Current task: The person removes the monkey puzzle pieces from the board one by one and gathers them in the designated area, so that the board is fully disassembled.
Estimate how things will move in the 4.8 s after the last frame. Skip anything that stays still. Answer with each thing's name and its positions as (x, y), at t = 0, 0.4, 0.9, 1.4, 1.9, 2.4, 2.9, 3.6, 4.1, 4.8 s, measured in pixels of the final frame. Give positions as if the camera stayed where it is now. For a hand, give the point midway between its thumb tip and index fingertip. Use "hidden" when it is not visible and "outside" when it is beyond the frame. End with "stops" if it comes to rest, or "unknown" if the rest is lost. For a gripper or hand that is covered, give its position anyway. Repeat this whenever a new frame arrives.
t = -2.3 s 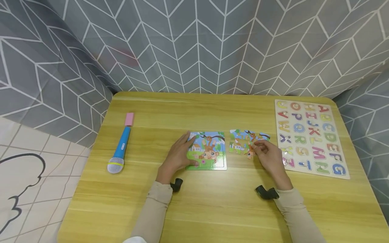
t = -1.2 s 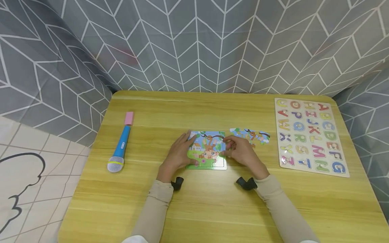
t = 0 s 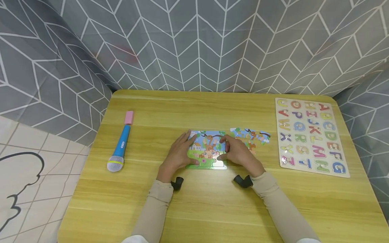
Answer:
blue and green monkey-eye puzzle piece: (218, 149) (218, 149) (218, 149) (218, 149) (218, 149) (217, 150) (217, 153) (217, 148) (233, 142) (262, 147)
right hand: (217, 151) (216, 152) (216, 152) (216, 152) (217, 151) (217, 152) (217, 155) (216, 154) (231, 142) (265, 144)

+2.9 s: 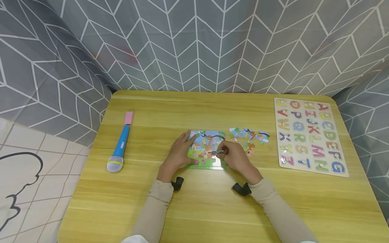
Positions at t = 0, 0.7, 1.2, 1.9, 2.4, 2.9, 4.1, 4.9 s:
blue and green monkey-eye puzzle piece: (216, 153) (216, 147) (232, 142) (262, 146) (265, 148) stops
right hand: (216, 155) (216, 154) (230, 142) (264, 144) (265, 146) (264, 147) (209, 162) (208, 162)

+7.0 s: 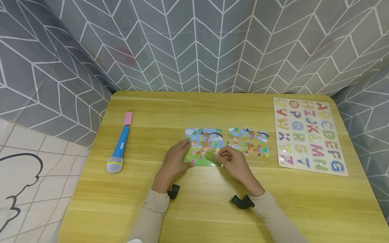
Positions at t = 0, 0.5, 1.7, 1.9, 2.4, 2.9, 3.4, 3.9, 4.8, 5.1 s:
green flower corner puzzle piece: (213, 157) (229, 159) (232, 162) stops
right hand: (214, 157) (232, 158) (235, 158) (232, 158) (215, 158) (211, 156) stops

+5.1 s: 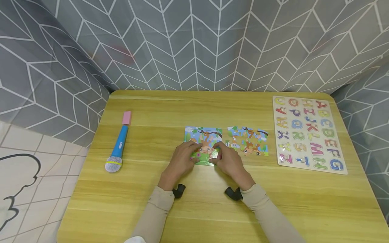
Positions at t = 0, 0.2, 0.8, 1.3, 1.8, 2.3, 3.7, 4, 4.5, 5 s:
right hand: (210, 155) (210, 155) (209, 155) (209, 155) (210, 155) (209, 155) (201, 156) (200, 157) (198, 159) (202, 157)

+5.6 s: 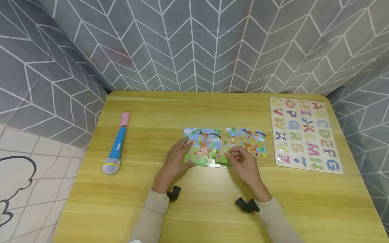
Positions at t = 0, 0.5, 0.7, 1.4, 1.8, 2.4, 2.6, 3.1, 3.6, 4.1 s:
green monkey-face edge puzzle piece: (222, 157) (246, 159) (249, 160) (246, 161) stops
right hand: (226, 155) (250, 157) (253, 157) (251, 160) (249, 160) (250, 160) (250, 161) (251, 163) stops

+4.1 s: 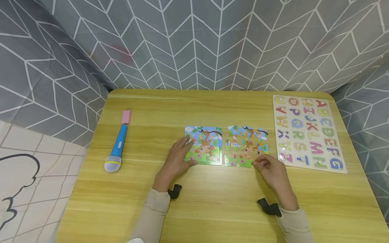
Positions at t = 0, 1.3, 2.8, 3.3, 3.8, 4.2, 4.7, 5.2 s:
green monkey-ear corner puzzle piece: (213, 157) (213, 157) (213, 155) (212, 157) (215, 157) (229, 156) (248, 160) (264, 160)
right hand: (254, 163) (212, 156) (211, 158) (213, 156) (216, 154) (233, 154) (252, 157) (270, 157)

